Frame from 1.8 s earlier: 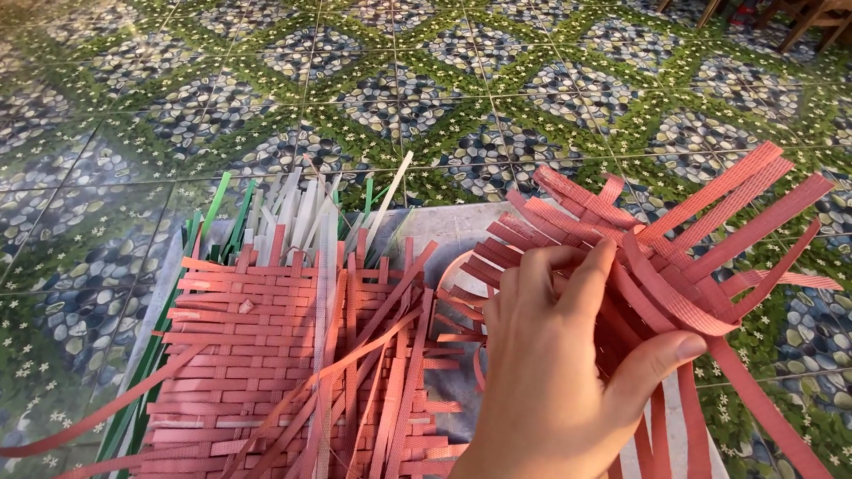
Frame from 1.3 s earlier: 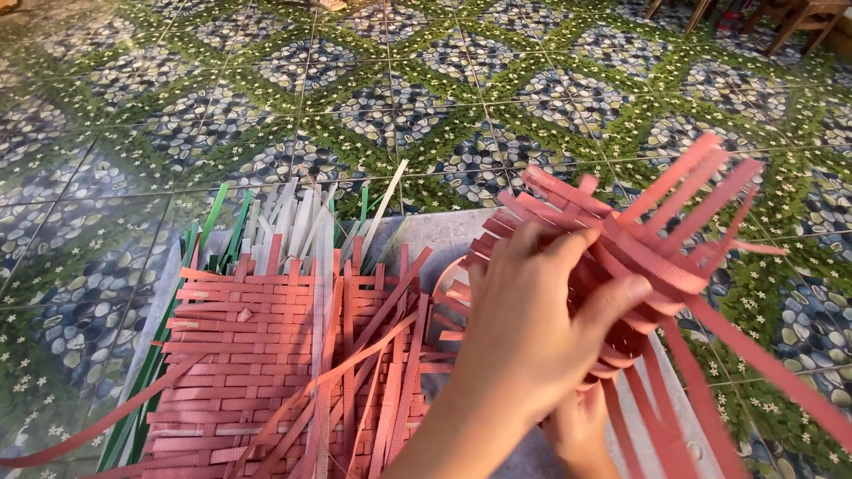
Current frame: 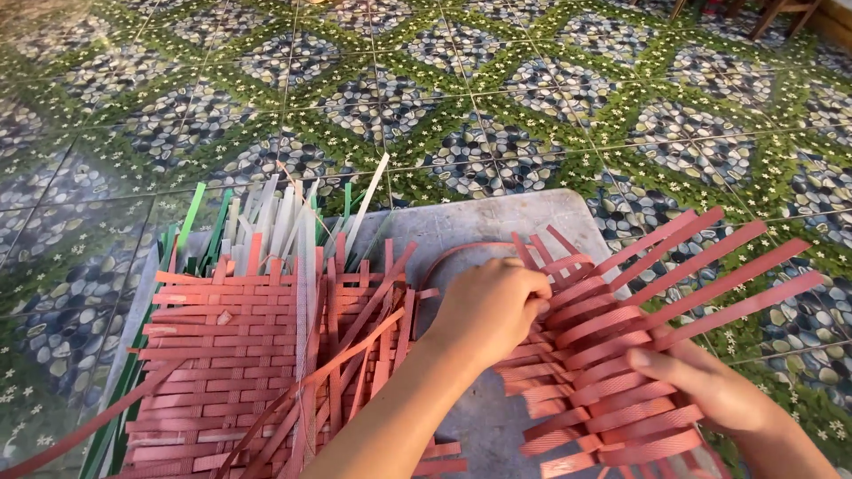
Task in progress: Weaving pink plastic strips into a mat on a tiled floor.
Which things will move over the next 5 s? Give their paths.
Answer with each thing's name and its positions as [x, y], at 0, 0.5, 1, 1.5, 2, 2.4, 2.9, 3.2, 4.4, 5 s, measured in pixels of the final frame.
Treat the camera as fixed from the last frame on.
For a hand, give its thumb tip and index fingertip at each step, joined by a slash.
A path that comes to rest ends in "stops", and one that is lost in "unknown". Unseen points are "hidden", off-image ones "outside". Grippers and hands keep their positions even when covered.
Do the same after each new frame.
small curled pink woven piece: [602, 359] [612, 369] [606, 377] [603, 372] [601, 375] [606, 375] [609, 374] [612, 377] [598, 374] [597, 379]
left hand: [542, 302]/[544, 305] [558, 321]/[557, 331] [545, 331]/[550, 339] [542, 325]/[557, 324] [539, 326]/[556, 321] [563, 340]/[548, 344] [550, 343]/[539, 347] [583, 340]/[556, 343] [553, 320]/[539, 319] [539, 326]/[531, 341]
right hand: [632, 352]/[600, 345] [633, 370]/[621, 324] [630, 376]/[614, 330] [613, 349]/[605, 299] [611, 351]/[610, 303] [610, 352]/[599, 320] [612, 357]/[600, 308] [611, 357]/[600, 303] [605, 352]/[588, 313] [602, 357]/[586, 317]

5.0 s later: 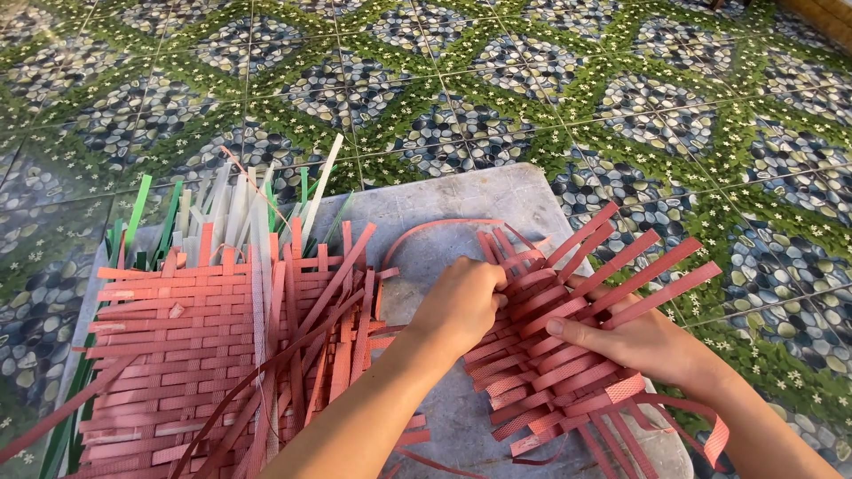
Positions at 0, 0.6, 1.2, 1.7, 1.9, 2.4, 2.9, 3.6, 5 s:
left hand: [494, 297]/[487, 312] [493, 301]/[486, 308] [494, 303]/[496, 290] [488, 305]/[486, 317] [480, 302]/[479, 326] [471, 305]/[484, 316] [500, 309]/[499, 313] [504, 322]/[500, 300] [487, 318]/[496, 320]
right hand: [550, 320]/[538, 284] [548, 321]/[539, 284] [547, 319]/[536, 283] [545, 321]/[535, 292] [545, 321]/[534, 288] [548, 321]/[541, 290] [546, 320]/[534, 295] [544, 325]/[536, 285] [545, 322]/[537, 308]

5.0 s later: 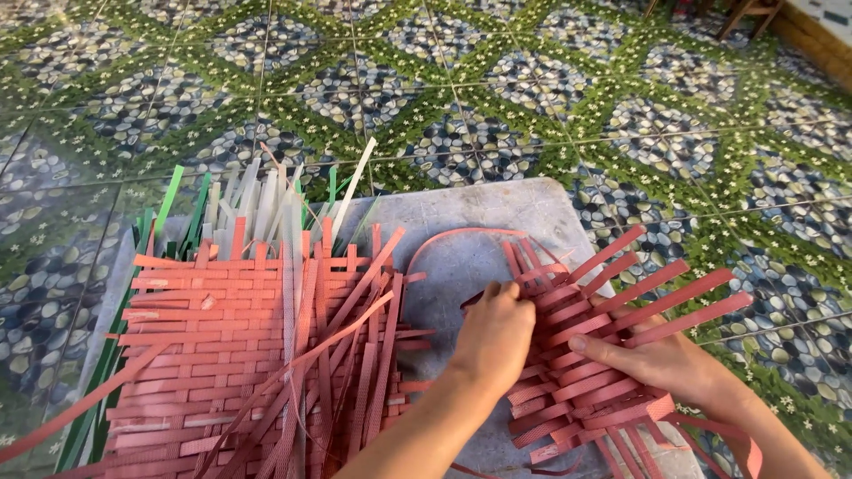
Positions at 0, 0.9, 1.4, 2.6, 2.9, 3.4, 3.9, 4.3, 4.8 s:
small curled pink woven piece: [572, 349] [569, 358] [572, 357] [578, 340] [591, 345] stops
left hand: [507, 328]/[515, 330] [509, 348]/[504, 340] [519, 347]/[511, 340] [612, 425]/[599, 413] [596, 420]/[588, 425] [578, 418]/[580, 421] [580, 425]/[575, 428] [607, 448]/[581, 434] [576, 431]/[578, 417]
right hand: [573, 334]/[561, 321] [573, 341]/[566, 342] [756, 359]/[720, 340] [615, 401]/[606, 402] [765, 360]/[724, 350] [666, 477]/[655, 381] [649, 450]/[644, 368] [640, 445]/[631, 360] [638, 429]/[628, 359]

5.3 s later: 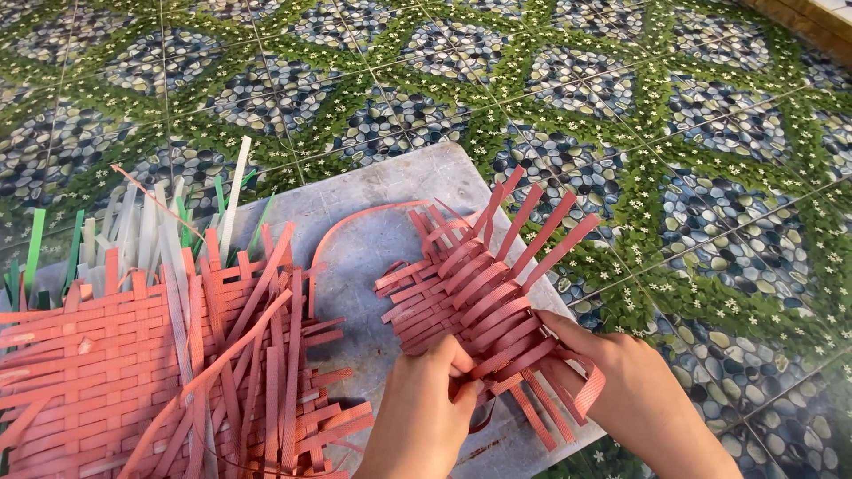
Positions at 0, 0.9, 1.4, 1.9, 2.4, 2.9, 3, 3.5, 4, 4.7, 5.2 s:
left hand: [474, 388]/[467, 384] [482, 390]/[473, 394] [479, 393]/[479, 384] [483, 397]/[470, 384] [464, 392]/[458, 392] [472, 397]/[457, 386] [473, 398]/[456, 393] [486, 394]/[465, 389] [485, 400]/[464, 385] [485, 403]/[466, 384] [476, 399]/[467, 374]
right hand: [548, 358]/[529, 314] [545, 362]/[531, 319] [524, 329]/[534, 300] [485, 358]/[522, 361] [482, 360]/[513, 360] [483, 363]/[522, 356] [482, 363]/[523, 357] [479, 364]/[526, 357] [491, 361]/[516, 358] [488, 360]/[517, 354] [484, 363]/[509, 354]

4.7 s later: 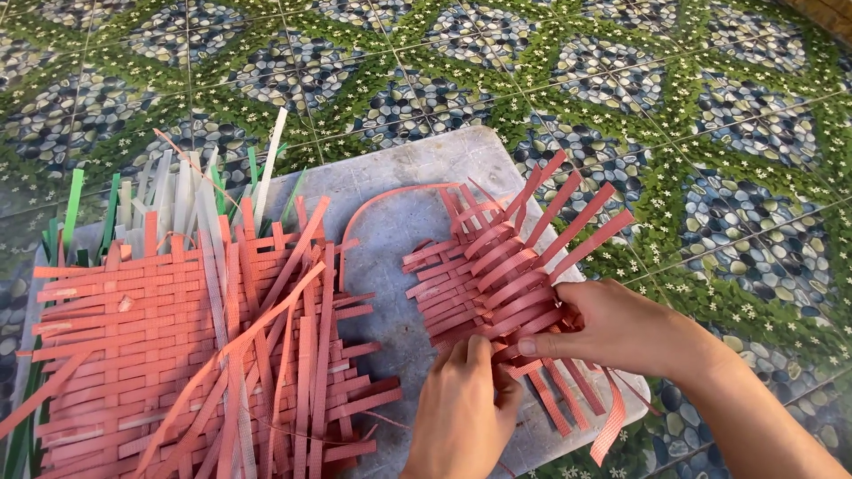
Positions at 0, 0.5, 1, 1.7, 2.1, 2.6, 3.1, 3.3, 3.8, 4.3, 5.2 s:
left hand: [509, 388]/[492, 367] [500, 383]/[492, 358] [498, 383]/[494, 363] [496, 376]/[497, 373] [509, 363]/[503, 369] [466, 376]/[492, 377] [498, 364]/[485, 366] [502, 360]/[491, 358] [470, 359]/[493, 355] [503, 370]/[490, 359] [503, 346]/[494, 353]
right hand: [518, 345]/[547, 341] [515, 348]/[538, 341] [516, 350]/[540, 343] [517, 350]/[535, 344] [520, 348]/[534, 344] [527, 348]/[536, 342] [523, 348]/[539, 343] [524, 350]/[532, 341] [523, 351]/[542, 343] [526, 350]/[539, 342] [527, 351]/[569, 342]

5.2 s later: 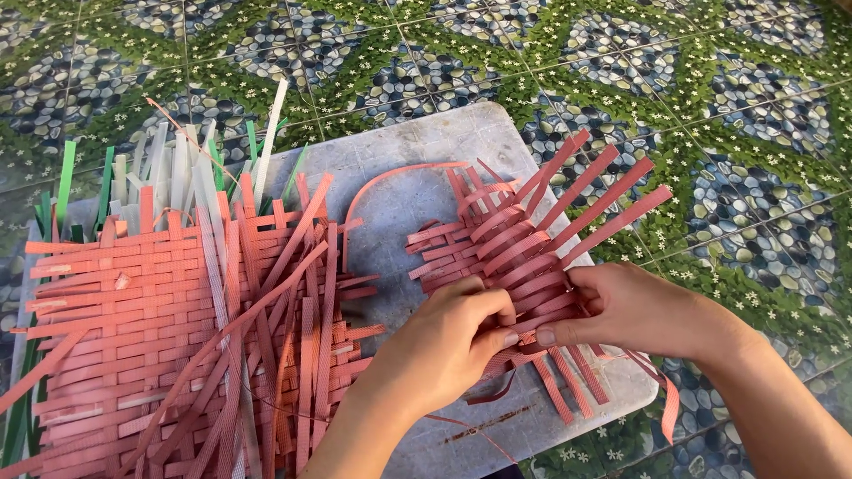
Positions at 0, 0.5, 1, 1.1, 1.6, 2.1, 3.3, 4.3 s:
left hand: [511, 330]/[500, 337] [513, 347]/[503, 340] [513, 343]/[514, 349] [517, 341]/[515, 344] [502, 350]/[491, 357] [501, 355]/[497, 350] [499, 356]/[491, 348] [495, 363]/[484, 367]
right hand: [534, 335]/[577, 327] [537, 336]/[575, 327] [537, 335]/[568, 327] [538, 333]/[568, 328] [537, 318]/[576, 329] [536, 316]/[572, 328] [543, 339]/[570, 331] [544, 341]/[560, 331]

